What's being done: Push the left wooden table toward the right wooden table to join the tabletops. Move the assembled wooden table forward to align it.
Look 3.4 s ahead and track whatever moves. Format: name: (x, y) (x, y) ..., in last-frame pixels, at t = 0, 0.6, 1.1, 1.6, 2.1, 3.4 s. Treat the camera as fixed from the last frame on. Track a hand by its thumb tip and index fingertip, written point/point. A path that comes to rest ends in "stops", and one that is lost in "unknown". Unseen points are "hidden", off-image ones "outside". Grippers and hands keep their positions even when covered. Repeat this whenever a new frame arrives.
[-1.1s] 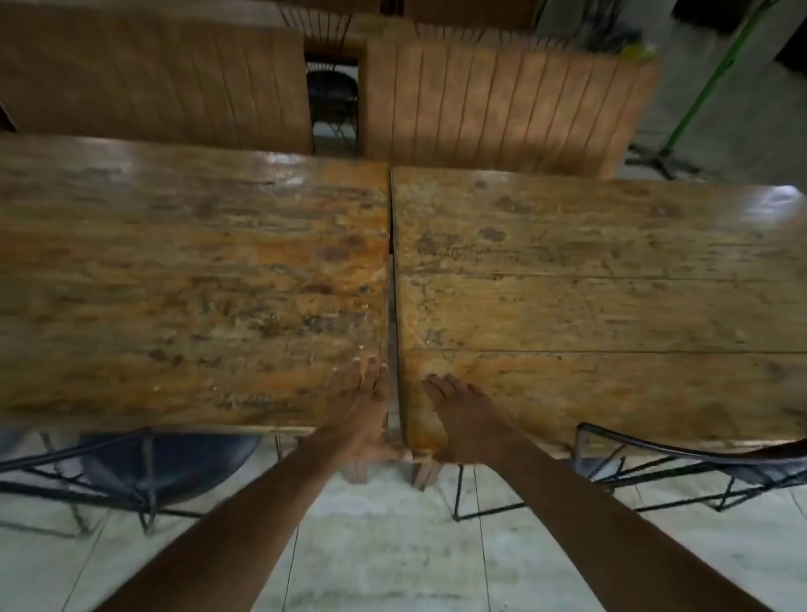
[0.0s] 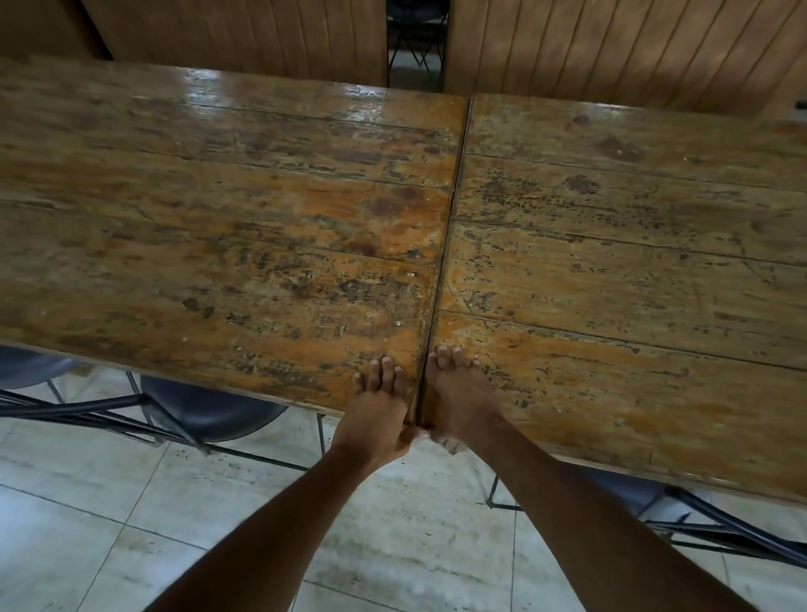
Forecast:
worn wooden table with dark stains: (202, 227) (121, 210) (121, 210) (121, 210) (121, 210) outside
yellow-brown wooden plank table: (649, 284) (587, 301) hidden hidden hidden hidden
left hand: (423, 426)/(399, 365) (298, 398)/(291, 332) outside outside outside outside
right hand: (430, 438)/(433, 351) (314, 392)/(334, 318) outside outside outside outside

